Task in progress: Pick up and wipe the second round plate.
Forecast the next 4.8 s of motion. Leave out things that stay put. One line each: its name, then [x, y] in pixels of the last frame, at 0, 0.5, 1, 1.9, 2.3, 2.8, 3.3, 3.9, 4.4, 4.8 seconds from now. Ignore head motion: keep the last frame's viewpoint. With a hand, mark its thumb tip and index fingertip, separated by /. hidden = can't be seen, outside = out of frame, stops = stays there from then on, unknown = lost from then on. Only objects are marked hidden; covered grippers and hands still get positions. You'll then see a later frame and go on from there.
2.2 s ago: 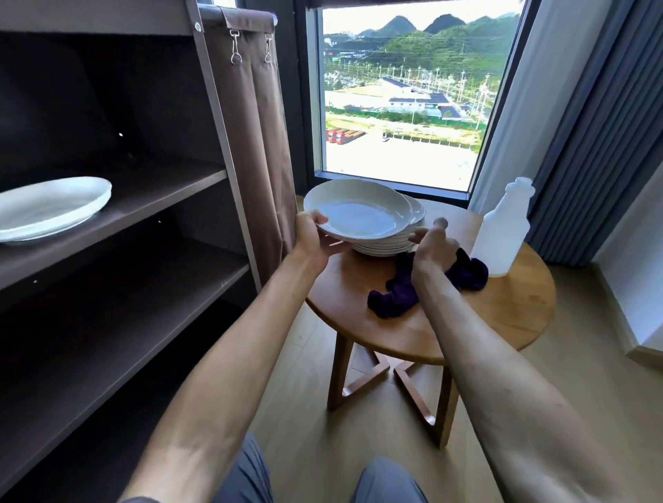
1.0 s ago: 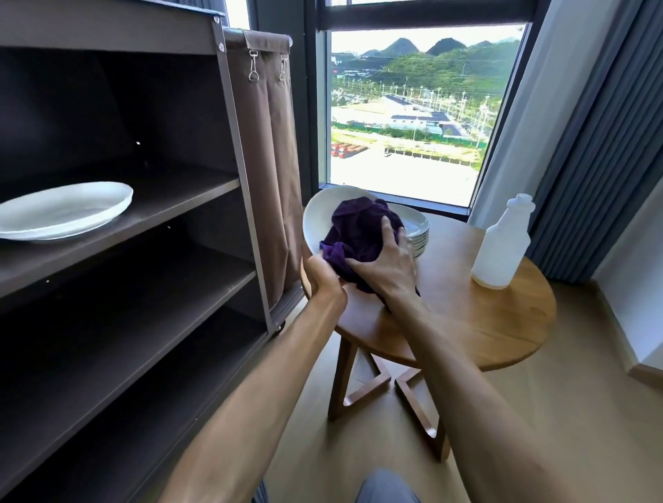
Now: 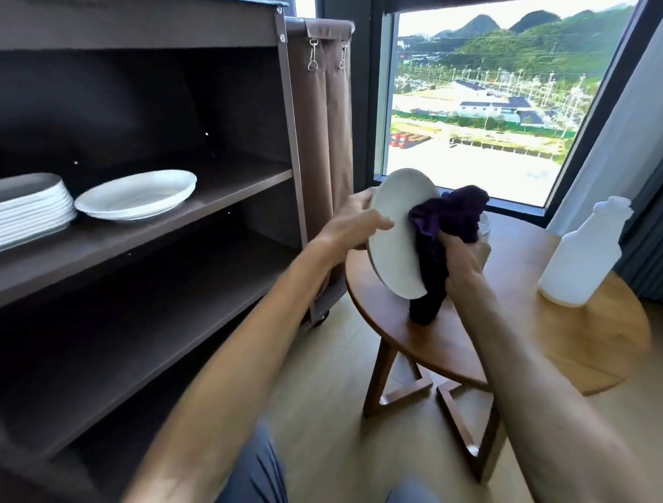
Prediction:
white round plate: [406, 233] [421, 248] [407, 224] [393, 236] [396, 248] [403, 241] [340, 208] [367, 204] [395, 209] [413, 202]
purple cloth: [440, 236] [460, 207] [402, 223] [387, 249] [440, 280] [401, 242] [427, 267] [412, 265] [414, 259] [424, 257]
left hand: [391, 221]/[389, 191] [401, 274]/[399, 221] [372, 203]/[388, 209] [363, 211]/[376, 216] [364, 222]/[374, 213] [380, 209]/[378, 202] [317, 211]/[306, 192] [355, 230]/[350, 205] [364, 237]/[368, 205] [380, 225]/[373, 200]
right hand: [430, 233]/[448, 224] [440, 211]/[475, 204] [383, 218]/[390, 228] [383, 248]/[386, 255] [422, 265]/[439, 258] [390, 231]/[394, 234] [419, 236]/[426, 241] [427, 209]/[449, 207] [420, 223]/[428, 224] [433, 223]/[437, 221]

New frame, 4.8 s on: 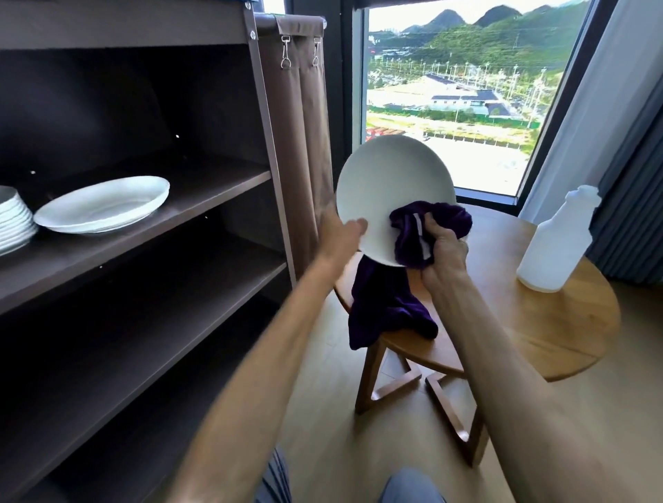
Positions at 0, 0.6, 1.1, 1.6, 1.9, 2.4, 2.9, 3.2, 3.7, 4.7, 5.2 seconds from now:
white round plate: [396, 200] [391, 204] [393, 207] [392, 202] [389, 200] [385, 210] [380, 214] [382, 201] [367, 197] [390, 228] [372, 210]
purple cloth: [409, 254] [413, 253] [410, 250] [405, 252] [406, 258] [407, 258] [406, 257] [395, 262] [382, 259] [453, 217] [432, 298]
left hand: [364, 224]/[356, 200] [357, 212]/[356, 189] [353, 215]/[354, 187] [353, 219]/[349, 183] [352, 228]/[354, 206] [345, 234]/[346, 203] [343, 224]/[346, 203] [351, 240]/[353, 224] [342, 236]/[343, 208] [351, 222]/[357, 215] [334, 217]/[341, 210]
right hand: [417, 219]/[420, 217] [417, 208]/[421, 212] [421, 210]/[424, 215] [412, 213]/[412, 220] [405, 219]/[410, 220] [408, 215]/[410, 220] [411, 213]/[409, 217] [397, 217]/[398, 221] [378, 225]/[384, 222] [459, 190]/[470, 191] [451, 232]/[470, 216]

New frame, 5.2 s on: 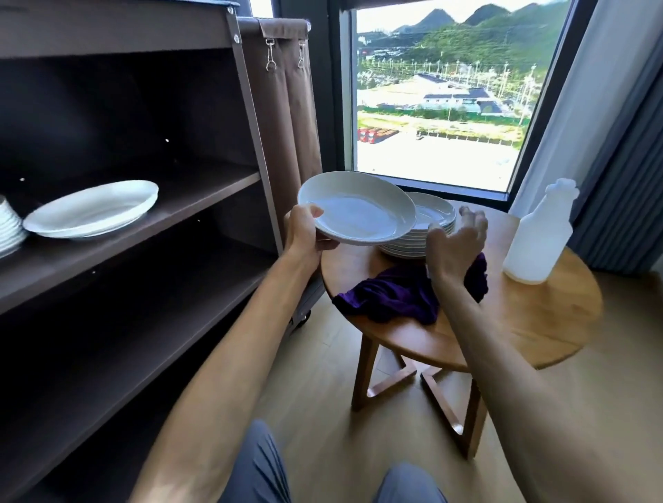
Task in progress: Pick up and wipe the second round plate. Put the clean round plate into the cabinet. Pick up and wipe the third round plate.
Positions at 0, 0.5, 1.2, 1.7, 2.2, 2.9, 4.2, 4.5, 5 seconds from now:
white round plate: [356, 207] [258, 188] [102, 191] [98, 205] [101, 205] [93, 202] stops
white round plate: [427, 211] [427, 211] [427, 211] [427, 211] [427, 211] [427, 211] [427, 211] [479, 174] [477, 171]
left hand: [319, 215]/[327, 208] [222, 184]/[206, 177] [79, 205]/[48, 196] [81, 213]/[51, 211] [84, 221]/[49, 219] [29, 210]/[21, 220] [373, 222]/[371, 226] [373, 208]/[370, 214] [382, 206]/[379, 206]
right hand: [434, 227]/[453, 212] [303, 204]/[304, 196] [147, 174]/[140, 176] [147, 185]/[141, 184] [151, 187]/[144, 176] [196, 179]/[191, 171] [430, 265]/[430, 270] stops

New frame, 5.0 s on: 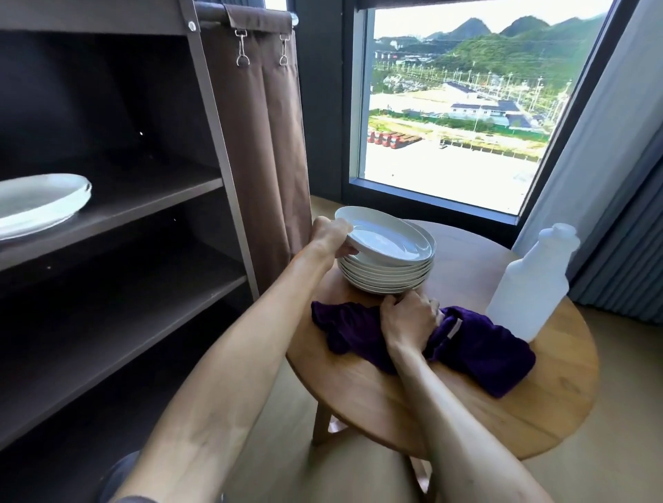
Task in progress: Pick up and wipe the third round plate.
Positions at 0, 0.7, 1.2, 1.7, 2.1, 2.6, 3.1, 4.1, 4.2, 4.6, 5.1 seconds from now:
white round plate: [383, 234] [375, 231] [363, 229] [322, 293] [324, 287] [351, 294] [360, 298] [378, 284] [358, 271] [352, 281] [386, 287]
purple cloth: [427, 342] [427, 342] [437, 342] [470, 299] [404, 310] [408, 275] [415, 263] [394, 248] [391, 258] [395, 311] [397, 247]
left hand: [347, 231]/[344, 231] [340, 219]/[346, 220] [320, 231]/[330, 223] [253, 293]/[273, 288] [251, 276]/[268, 274] [273, 281]/[281, 265] [293, 270]/[308, 259] [313, 229]/[330, 237] [304, 221]/[321, 230] [299, 249]/[310, 252] [308, 228]/[335, 233]
right hand: [394, 302]/[401, 306] [394, 301]/[400, 306] [424, 287]/[423, 295] [469, 247]/[463, 248] [314, 282]/[309, 278] [341, 269]/[374, 265] [362, 266]/[393, 258] [324, 253]/[331, 261] [320, 271]/[327, 279] [358, 324]/[365, 312] [326, 255]/[336, 264]

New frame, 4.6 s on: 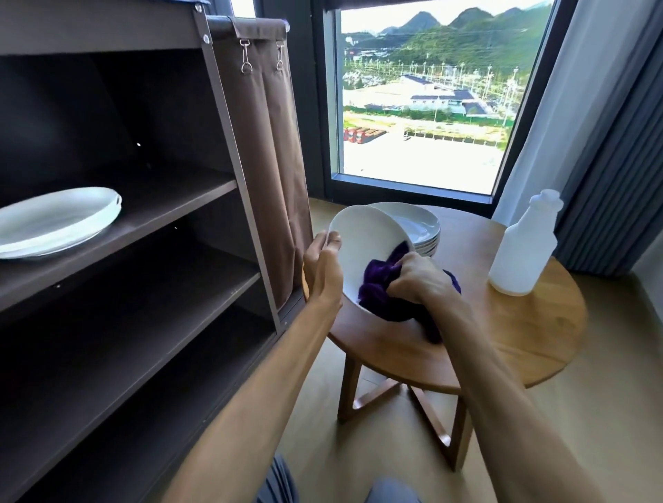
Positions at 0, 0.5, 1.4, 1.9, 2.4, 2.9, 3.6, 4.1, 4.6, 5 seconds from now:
white round plate: [371, 260] [403, 259] [336, 251] [350, 244] [365, 237] [384, 221] [386, 209] [378, 206] [377, 209] [379, 226]
purple cloth: [399, 290] [395, 227] [441, 277] [384, 273] [402, 257] [402, 257] [406, 248] [389, 261] [384, 258] [399, 266]
left hand: [335, 232]/[346, 233] [349, 211]/[367, 215] [292, 241]/[301, 233] [307, 246]/[308, 236] [320, 218]/[328, 210] [368, 253]/[346, 216] [351, 251]/[356, 223] [349, 247]/[336, 220] [357, 256]/[337, 218] [346, 227]/[355, 204]
right hand: [392, 292]/[394, 282] [364, 233]/[373, 240] [448, 216]/[457, 240] [378, 252]/[406, 243] [392, 254]/[405, 249] [387, 253]/[392, 261] [398, 235]/[406, 239] [380, 247]/[388, 249] [375, 245]/[376, 253] [393, 244]/[396, 245]

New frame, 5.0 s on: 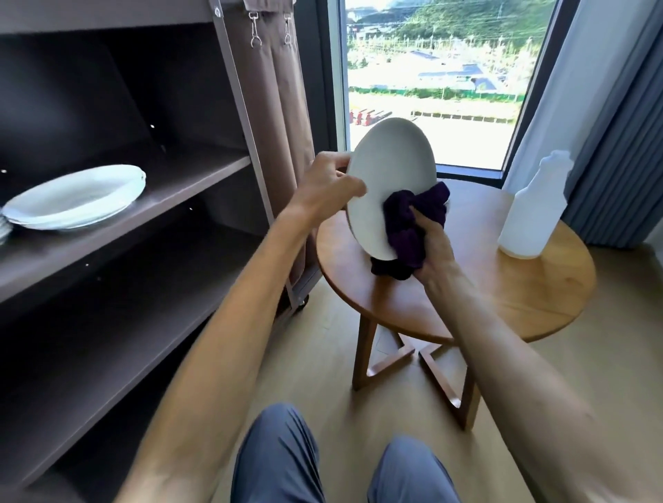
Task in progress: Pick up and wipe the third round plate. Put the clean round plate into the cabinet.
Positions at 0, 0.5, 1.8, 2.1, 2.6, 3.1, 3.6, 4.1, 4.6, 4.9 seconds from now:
white round plate: [392, 189] [407, 201] [392, 192] [391, 227] [408, 189] [351, 194] [343, 180] [187, 181] [69, 164] [68, 173]
purple cloth: [411, 226] [425, 233] [403, 238] [426, 202] [415, 176] [403, 260] [436, 261] [436, 261] hidden hidden
left hand: [362, 187]/[368, 167] [370, 203]/[375, 178] [371, 214]/[361, 177] [363, 219]/[379, 196] [386, 156]/[393, 165] [324, 180]/[331, 176] [304, 174]/[314, 174] [182, 205]/[120, 167] [75, 191]/outside [68, 181]/[29, 188]
right hand: [406, 205]/[407, 211] [418, 218]/[427, 226] [400, 219]/[409, 224] [411, 193]/[431, 188] [387, 168]/[385, 171] [386, 238]/[401, 241] [388, 183]/[382, 176] [245, 177]/[240, 166] [116, 135]/[126, 142] [124, 155]/[129, 150]

